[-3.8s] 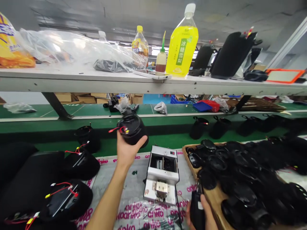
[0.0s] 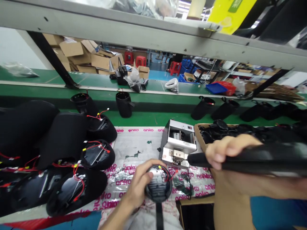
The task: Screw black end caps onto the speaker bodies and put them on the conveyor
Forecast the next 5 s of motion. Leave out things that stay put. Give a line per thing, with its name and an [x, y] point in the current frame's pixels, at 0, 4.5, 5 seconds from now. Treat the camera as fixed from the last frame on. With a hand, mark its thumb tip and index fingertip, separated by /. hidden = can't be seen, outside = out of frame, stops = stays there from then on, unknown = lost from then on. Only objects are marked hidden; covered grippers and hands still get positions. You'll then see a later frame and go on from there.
left hand: [153, 172]/[164, 169] [156, 208]/[145, 167] [156, 206]/[145, 167]

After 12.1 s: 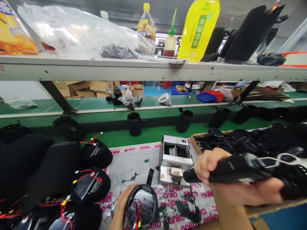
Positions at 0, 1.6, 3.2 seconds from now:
black cylindrical speaker with wires: [142, 206] [156, 203] [155, 202]
black electric screwdriver: [233, 170] [214, 196] hidden
left hand: [146, 211]/[139, 184] [156, 221]/[158, 181] [157, 201]/[159, 181]

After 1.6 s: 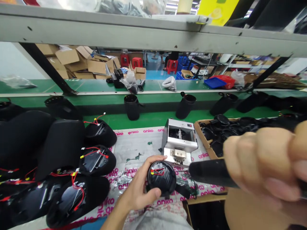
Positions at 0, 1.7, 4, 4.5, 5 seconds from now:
black cylindrical speaker with wires: [161, 178] [160, 177] [152, 178] [156, 176] [154, 177]
black electric screwdriver: [254, 174] hidden [164, 161] [206, 155] [237, 151]
left hand: [161, 192]/[163, 160] [162, 177]/[163, 160] [162, 190]/[151, 159] [166, 193]/[151, 159] [150, 199]/[145, 164]

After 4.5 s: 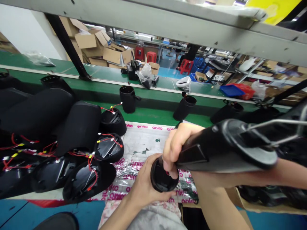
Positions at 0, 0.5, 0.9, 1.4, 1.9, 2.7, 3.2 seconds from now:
black electric screwdriver: [265, 169] [294, 171] [239, 171] [240, 180] [243, 201] [277, 187] [293, 181]
left hand: [173, 192]/[161, 156] [159, 195]/[156, 161] [154, 191]/[154, 178] [156, 190]/[156, 180] [157, 191]/[156, 180] [158, 192]/[156, 179] [156, 189]/[156, 177]

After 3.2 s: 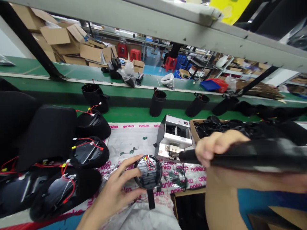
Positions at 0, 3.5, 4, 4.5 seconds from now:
black cylindrical speaker with wires: [148, 172] [126, 96] [119, 98] [119, 98]
black cylindrical speaker with wires: [158, 103] [158, 103] [149, 97] [144, 135]
black electric screwdriver: [242, 155] hidden hidden [217, 172]
left hand: [143, 186]/[141, 175] [131, 97]/[123, 87] [148, 103]/[141, 98] [146, 148]/[133, 133]

